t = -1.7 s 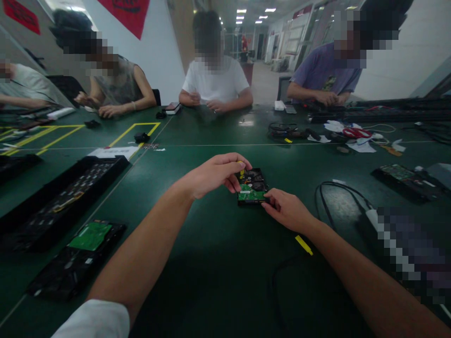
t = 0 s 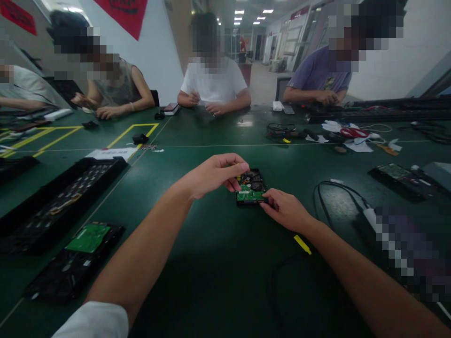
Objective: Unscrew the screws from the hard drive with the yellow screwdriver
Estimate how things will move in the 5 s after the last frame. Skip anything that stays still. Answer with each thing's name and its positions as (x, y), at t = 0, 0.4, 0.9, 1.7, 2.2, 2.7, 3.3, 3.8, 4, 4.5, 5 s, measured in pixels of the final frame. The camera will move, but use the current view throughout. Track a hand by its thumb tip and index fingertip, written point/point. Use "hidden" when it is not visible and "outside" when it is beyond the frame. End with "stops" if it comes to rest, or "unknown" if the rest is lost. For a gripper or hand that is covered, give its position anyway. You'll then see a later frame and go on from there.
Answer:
left hand: (252, 166)/(247, 171) (249, 164)/(245, 165) (247, 164)/(248, 168) (247, 161)/(244, 163) (245, 162)/(249, 166) (250, 166)/(250, 169) (243, 165)/(248, 168) (251, 164)/(249, 171) (252, 167)/(250, 170) (248, 163)/(249, 168) (242, 158)/(241, 157)

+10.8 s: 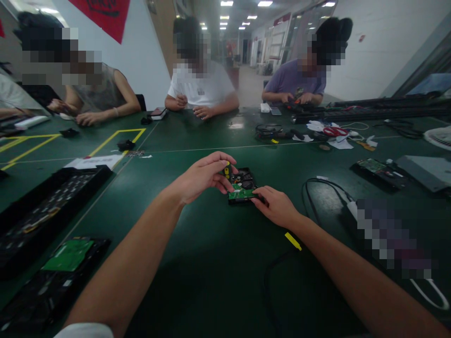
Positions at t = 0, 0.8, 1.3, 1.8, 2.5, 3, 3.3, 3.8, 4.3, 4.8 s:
yellow and black screwdriver: (227, 173) (226, 174) (226, 173) (227, 172) (226, 172) (226, 172) (225, 170) (224, 171) (219, 169) (214, 164)
left hand: (232, 162)/(237, 162) (232, 161)/(234, 165) (232, 160)/(234, 163) (232, 160)/(235, 163) (232, 161)/(235, 163) (231, 160)/(234, 163) (228, 158)/(232, 160) (228, 159)/(231, 161) (223, 150)/(228, 157) (222, 165)/(218, 162)
right hand: (254, 199)/(253, 194) (253, 199)/(253, 194) (253, 199)/(252, 195) (261, 189)/(258, 183) (260, 190)/(259, 191) (244, 194)/(243, 196) (239, 194)/(240, 195) (238, 195)/(239, 196) (261, 186)/(258, 183) (250, 190)/(248, 189)

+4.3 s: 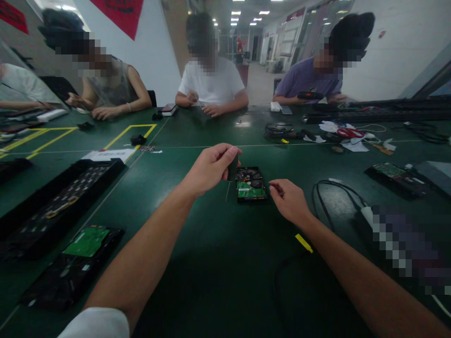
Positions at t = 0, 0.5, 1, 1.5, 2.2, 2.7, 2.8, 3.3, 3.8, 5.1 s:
yellow and black screwdriver: (233, 167) (226, 162) (223, 159) (216, 154) (227, 161) (230, 161) (230, 161) (233, 163) (233, 163) (237, 165)
black hard drive with green circuit board: (250, 184) (243, 185) (240, 187) (235, 192) (246, 199) stops
left hand: (238, 148)/(242, 156) (234, 163)/(230, 161) (234, 160)/(230, 161) (229, 153)/(226, 156) (236, 153)/(234, 155) (237, 156)/(237, 155) (238, 156)/(238, 155) (240, 159)/(240, 158) (239, 159)/(240, 158) (242, 162)/(250, 158)
right hand: (272, 186)/(269, 183) (260, 190)/(258, 188) (253, 173)/(256, 163) (236, 213)/(231, 183) (248, 214)/(243, 190) (251, 215)/(245, 192) stops

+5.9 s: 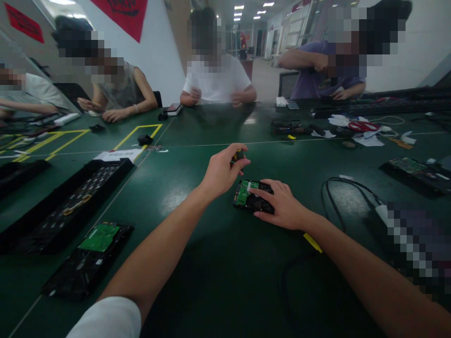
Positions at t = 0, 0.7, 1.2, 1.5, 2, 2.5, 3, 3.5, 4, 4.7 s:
left hand: (247, 161)/(248, 152) (246, 160)/(247, 148) (245, 162)/(253, 146) (253, 161)/(257, 155) (249, 154)/(251, 152) (250, 153)/(251, 160) (246, 152)/(248, 153) (249, 152)/(250, 160) (247, 152)/(248, 154) (243, 150)/(246, 155)

